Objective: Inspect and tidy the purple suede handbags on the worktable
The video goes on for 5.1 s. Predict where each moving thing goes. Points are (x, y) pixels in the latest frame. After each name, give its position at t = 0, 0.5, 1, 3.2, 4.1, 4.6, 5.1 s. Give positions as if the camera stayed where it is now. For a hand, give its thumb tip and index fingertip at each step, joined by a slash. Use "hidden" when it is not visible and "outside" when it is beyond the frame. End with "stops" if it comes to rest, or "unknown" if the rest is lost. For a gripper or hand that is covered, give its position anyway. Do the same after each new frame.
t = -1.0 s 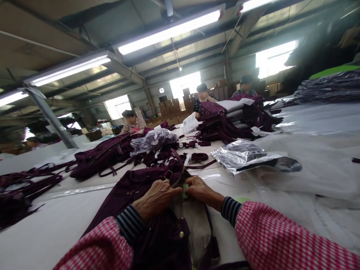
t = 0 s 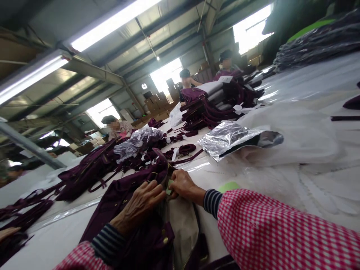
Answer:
purple suede handbag: (146, 225) (130, 216) (115, 208) (134, 191) (138, 214) (138, 214) (136, 221)

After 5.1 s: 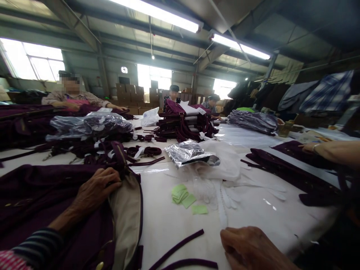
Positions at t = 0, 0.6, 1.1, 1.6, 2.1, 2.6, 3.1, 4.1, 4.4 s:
purple suede handbag: (67, 214) (69, 214) (64, 217) (32, 241) (37, 233) (40, 231) (32, 221) (41, 209) (38, 204)
left hand: (122, 182)/(119, 185) (122, 183)/(120, 185) (122, 182)/(119, 185) (114, 182)/(115, 184) (114, 177)/(114, 184) (116, 178)/(115, 184) (109, 185)/(113, 187) (114, 182)/(124, 180) (114, 182)/(122, 182)
right hand: (233, 258)/(240, 269) (209, 206)/(208, 214) (209, 203)/(212, 211) (166, 218)/(169, 224) (122, 194)/(122, 195) (122, 193)/(122, 194) (122, 190)/(119, 193) (123, 179)/(125, 174) (124, 175)/(125, 171)

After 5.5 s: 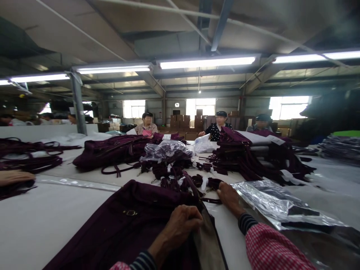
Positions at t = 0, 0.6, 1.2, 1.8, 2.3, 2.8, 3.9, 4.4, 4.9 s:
purple suede handbag: (143, 229) (133, 247) (130, 253) (120, 260) (122, 253) (125, 245) (137, 249) (136, 250) (143, 225)
bundled purple strap: hidden hidden (215, 211) hidden hidden hidden (226, 212) (225, 214) (230, 211)
left hand: (201, 222)/(203, 226) (203, 224)/(204, 228) (204, 229)/(203, 233) (205, 239)/(204, 240) unknown

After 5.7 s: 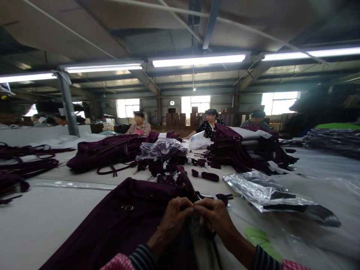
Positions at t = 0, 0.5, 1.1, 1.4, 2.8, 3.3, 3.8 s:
purple suede handbag: (135, 229) (137, 239) (132, 240) (132, 242) (161, 267) (146, 248) (146, 213)
left hand: (194, 209)/(195, 214) (193, 210)/(194, 214) (192, 215)/(195, 218) (193, 212)/(194, 217) (175, 218)/(181, 227) (181, 257)/(195, 242) (195, 180)/(192, 182)
right hand: (194, 205)/(193, 209) (194, 206)/(194, 210) (194, 211)/(197, 214) (194, 208)/(198, 215) (194, 230)/(192, 215) (208, 209)/(205, 213) (201, 190)/(199, 192)

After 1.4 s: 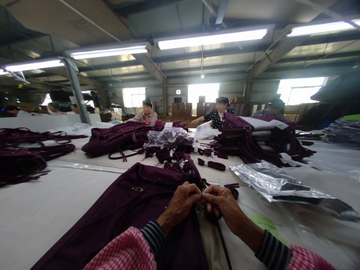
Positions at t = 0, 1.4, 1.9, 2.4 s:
purple suede handbag: (143, 218) (170, 241) (156, 223) (155, 195)
left hand: (200, 196)/(201, 201) (184, 201)/(189, 209) (189, 234)/(202, 223) (202, 168)/(199, 169)
right hand: (202, 193)/(205, 200) (201, 212)/(199, 199) (215, 195)/(211, 198) (208, 178)/(205, 179)

